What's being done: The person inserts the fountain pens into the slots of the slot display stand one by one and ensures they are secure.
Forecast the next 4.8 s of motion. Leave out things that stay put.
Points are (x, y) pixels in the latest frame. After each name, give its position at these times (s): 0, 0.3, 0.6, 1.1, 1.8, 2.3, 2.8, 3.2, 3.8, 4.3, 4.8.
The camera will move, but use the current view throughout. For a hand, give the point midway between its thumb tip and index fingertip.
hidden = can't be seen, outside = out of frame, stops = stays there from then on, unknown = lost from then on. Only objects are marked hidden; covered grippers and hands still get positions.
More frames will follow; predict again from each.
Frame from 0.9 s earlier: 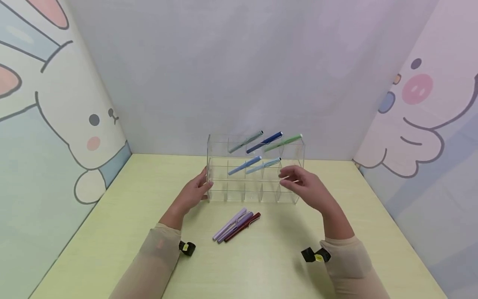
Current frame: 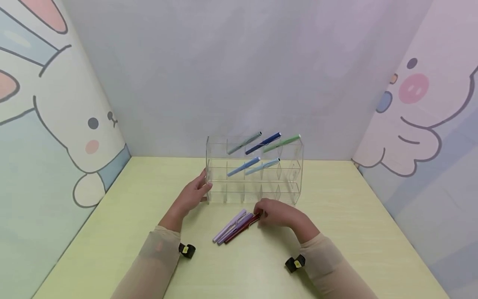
dark red fountain pen: (243, 228) (242, 229) (246, 225) (255, 211) (298, 165) (300, 161) (288, 164) (281, 166) stops
right hand: (256, 223) (258, 225) (260, 220) (263, 202) (317, 158) (318, 156) (305, 159) (298, 162) (304, 159) (301, 162) (254, 210)

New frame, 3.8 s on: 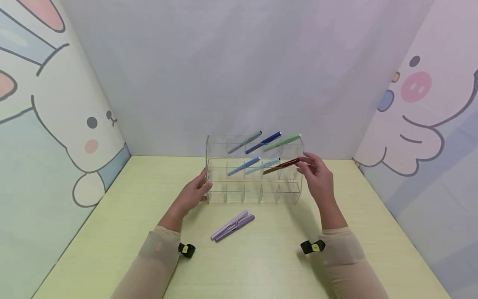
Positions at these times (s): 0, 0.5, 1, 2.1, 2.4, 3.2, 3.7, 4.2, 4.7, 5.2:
purple fountain pen: (235, 228) (235, 228) (235, 228) (236, 229) (234, 229) (246, 215) (262, 188) (259, 182) (248, 188) (244, 189)
right hand: (304, 158) (302, 162) (254, 210) (252, 223) (252, 225) (256, 207) (273, 184) (270, 180) (260, 186) (254, 187)

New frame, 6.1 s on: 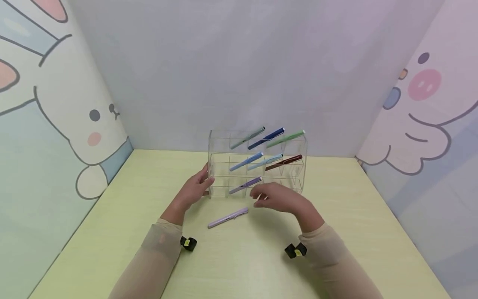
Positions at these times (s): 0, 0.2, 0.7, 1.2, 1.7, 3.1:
pale lilac fountain pen: (229, 218) (229, 218) (227, 217) (229, 213) (251, 196) (265, 186)
right hand: (252, 205) (246, 212) (246, 216) (245, 211) (263, 188) (280, 181)

